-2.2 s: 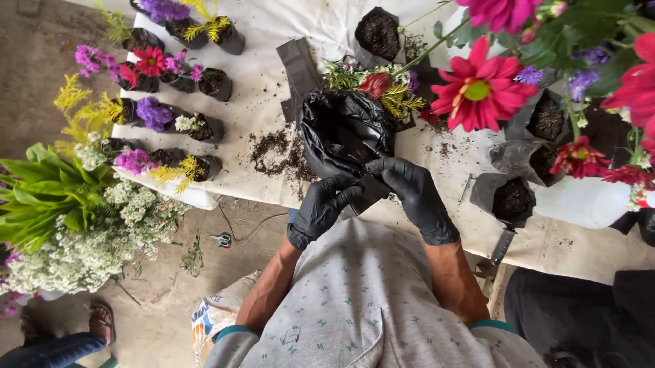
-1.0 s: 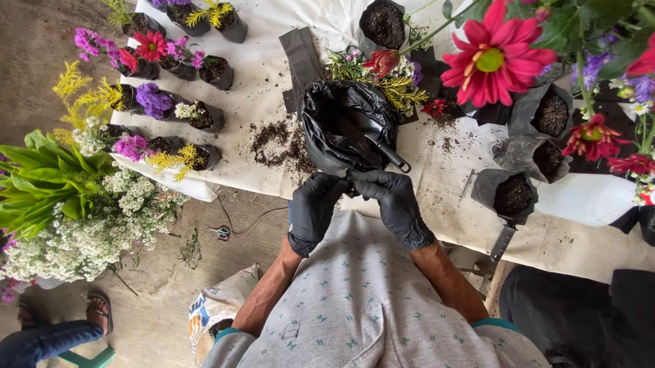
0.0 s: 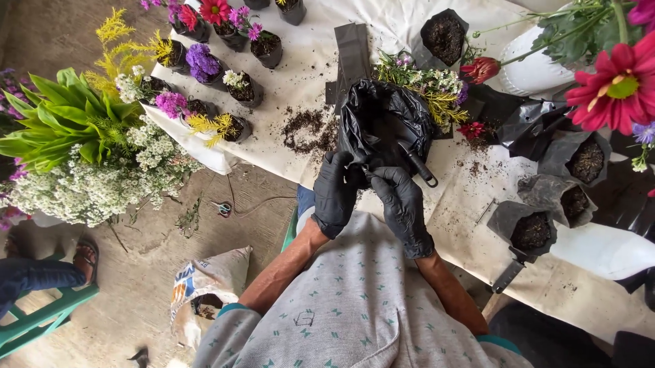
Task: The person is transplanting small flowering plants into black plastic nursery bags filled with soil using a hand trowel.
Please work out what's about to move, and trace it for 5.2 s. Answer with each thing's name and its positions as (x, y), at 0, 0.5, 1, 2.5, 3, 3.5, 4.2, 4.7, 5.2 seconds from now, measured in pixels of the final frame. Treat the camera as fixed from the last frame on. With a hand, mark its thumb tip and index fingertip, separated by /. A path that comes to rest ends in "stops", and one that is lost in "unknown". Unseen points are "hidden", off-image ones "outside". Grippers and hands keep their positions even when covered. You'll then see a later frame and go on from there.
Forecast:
small black nursery bag: (359, 175) (364, 175) (356, 177) (352, 183) (351, 181) (347, 169) (353, 165) (360, 191) (368, 185)
left hand: (356, 167)/(352, 160) (355, 173)/(356, 166) (344, 174)/(346, 163) (343, 183)/(342, 171) (343, 185)/(338, 184) (345, 179)/(340, 179) (349, 175)/(340, 175) (357, 179)/(354, 171) (358, 177)/(353, 178)
right hand: (372, 179)/(373, 177) (379, 167)/(377, 164) (367, 171)/(366, 166) (367, 175)/(361, 172) (351, 172)/(349, 162) (342, 185)/(348, 158) (369, 160)/(369, 151) (358, 169)/(361, 171) (368, 164)/(380, 174)

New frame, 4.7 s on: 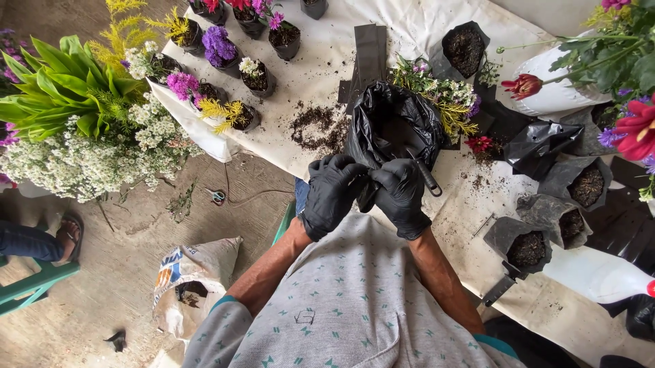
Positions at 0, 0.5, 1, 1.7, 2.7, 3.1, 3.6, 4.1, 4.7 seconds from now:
small black nursery bag: (367, 191) (377, 186) (371, 169) (369, 196) (373, 175) (378, 168) (375, 164) (381, 162) (370, 170)
left hand: (366, 179)/(364, 171) (369, 178)/(363, 178) (365, 175)/(365, 176) (375, 187)/(376, 176) (372, 194)/(355, 168) (362, 168)/(358, 161) (366, 178)/(369, 172) (370, 164)/(368, 163) (370, 174)/(376, 176)
right hand: (368, 169)/(371, 172) (378, 165)/(389, 176) (369, 174)/(377, 170) (377, 182)/(378, 180) (387, 164)/(391, 168) (389, 167)/(391, 167) (376, 179)/(379, 172) (374, 179)/(370, 180) (377, 170)/(377, 164)

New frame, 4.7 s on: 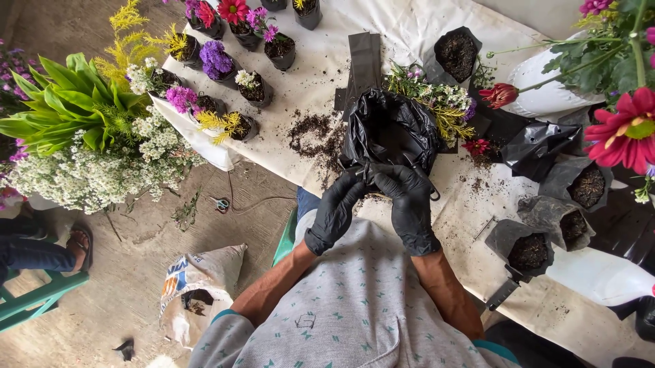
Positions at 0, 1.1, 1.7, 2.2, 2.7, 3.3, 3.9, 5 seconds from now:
small black nursery bag: (366, 176) (370, 224) (367, 229) (367, 228) (368, 229) (366, 242) (372, 235) (374, 171)
left hand: (366, 180)/(372, 182) (362, 205)/(368, 202) (358, 202)/(363, 199) (355, 219)/(357, 208) (355, 239)/(354, 215) (366, 231)/(375, 225) (360, 221)/(369, 218) (350, 181)/(351, 187)
right hand: (373, 175)/(373, 169) (375, 203)/(372, 208) (375, 218)/(372, 217) (379, 224)/(376, 219) (374, 230)/(372, 223) (365, 271)/(368, 267) (373, 247)/(370, 248) (372, 194)/(371, 180)

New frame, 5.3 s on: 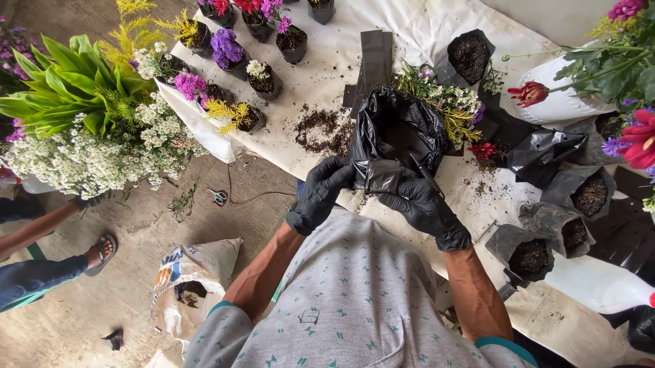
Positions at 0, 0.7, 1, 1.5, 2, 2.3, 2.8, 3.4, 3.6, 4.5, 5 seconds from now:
small black nursery bag: (379, 177) (377, 180) (367, 176) (347, 186) (344, 177) (360, 196) (369, 194) (365, 195) (367, 193) (359, 193) (357, 192)
large black plastic bag of soil: (398, 132) (398, 132) (398, 132) (398, 132) (399, 136) (399, 139) (411, 136) stops
left hand: (353, 165)/(356, 166) (357, 171)/(357, 170) (361, 181)/(347, 170) (349, 184)/(341, 177) (330, 173)/(328, 172) (365, 178)/(364, 177) (375, 179)/(377, 168) (379, 184)/(388, 167) (379, 179)/(389, 169) (368, 178)/(372, 171) (367, 180)/(372, 172)
right hand: (373, 195)/(372, 186) (372, 186)/(369, 166) (354, 187)/(358, 167) (339, 195)/(347, 181) (410, 152)/(420, 133) (431, 152)/(445, 141) (460, 127)/(460, 120) (409, 182)/(408, 178) (409, 169)/(402, 157) (436, 182)/(436, 165) (429, 182)/(431, 165)

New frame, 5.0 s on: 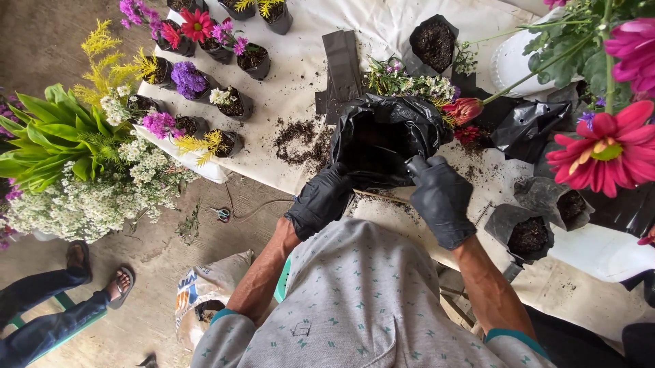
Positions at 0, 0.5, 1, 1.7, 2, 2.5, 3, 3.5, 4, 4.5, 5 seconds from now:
small black nursery bag: (342, 204) (341, 208) (354, 206) (334, 202) (313, 178) (323, 178) (358, 160) (377, 143) (376, 157) (369, 157) (348, 135)
black hand trowel: (389, 156) (406, 153) (392, 172) (390, 159) (399, 157) (403, 162) (416, 161) (431, 173) (417, 166) (400, 160) (410, 149)
left hand: (350, 190)/(354, 182) (348, 192)/(353, 183) (360, 187)/(364, 179) (342, 188)/(343, 184) (302, 176)/(301, 174) (320, 178)/(311, 171) (351, 159)/(349, 138) (373, 142)/(367, 145) (369, 149)/(368, 139) (363, 148)/(364, 142) (337, 135)/(342, 127)
right hand: (413, 181)/(412, 164) (433, 176)/(430, 162) (409, 183)/(410, 171) (402, 178)/(406, 166) (421, 181)/(425, 168) (424, 184)/(426, 173) (441, 185)/(443, 175) (460, 204)/(463, 187) (443, 185)/(448, 170) (432, 173)/(441, 172) (420, 169)/(420, 151)

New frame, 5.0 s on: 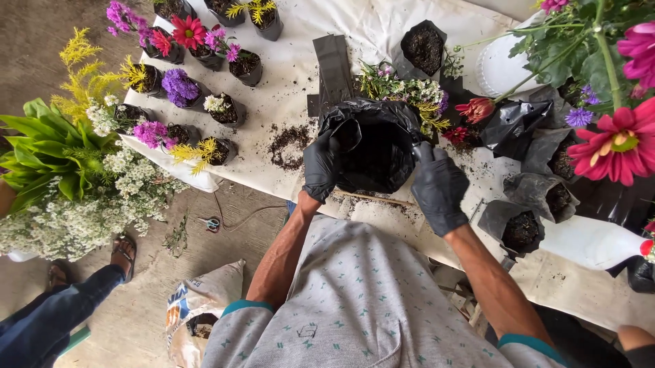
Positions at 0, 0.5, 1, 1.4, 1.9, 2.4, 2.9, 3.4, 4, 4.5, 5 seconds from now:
small black nursery bag: (346, 137) (347, 139) (346, 141) (353, 145) (353, 155) (355, 152) (352, 152) (349, 150) (346, 144) (354, 137) (352, 132)
black hand trowel: (406, 149) (389, 163) (379, 163) (409, 165) (390, 163) (378, 153) (368, 149) (370, 146) (392, 155) (401, 160) (390, 149)
left hand: (335, 138)/(339, 129) (339, 138)/(343, 126) (336, 138)/(340, 128) (343, 142)/(348, 135) (347, 143)/(350, 139) (343, 146)/(345, 144) (341, 146)/(343, 146) (340, 145)/(342, 150) (345, 135)/(338, 131) (355, 129)/(347, 126) (359, 117)/(355, 118)
right hand: (417, 168)/(417, 150) (401, 179)/(400, 164) (392, 176)/(392, 164) (437, 188)/(439, 172) (416, 179)/(416, 167) (394, 160)/(413, 168) (376, 158)/(395, 165) (378, 163)/(397, 167) (412, 169)/(415, 167) (418, 176)/(418, 171) (404, 168)/(404, 153)

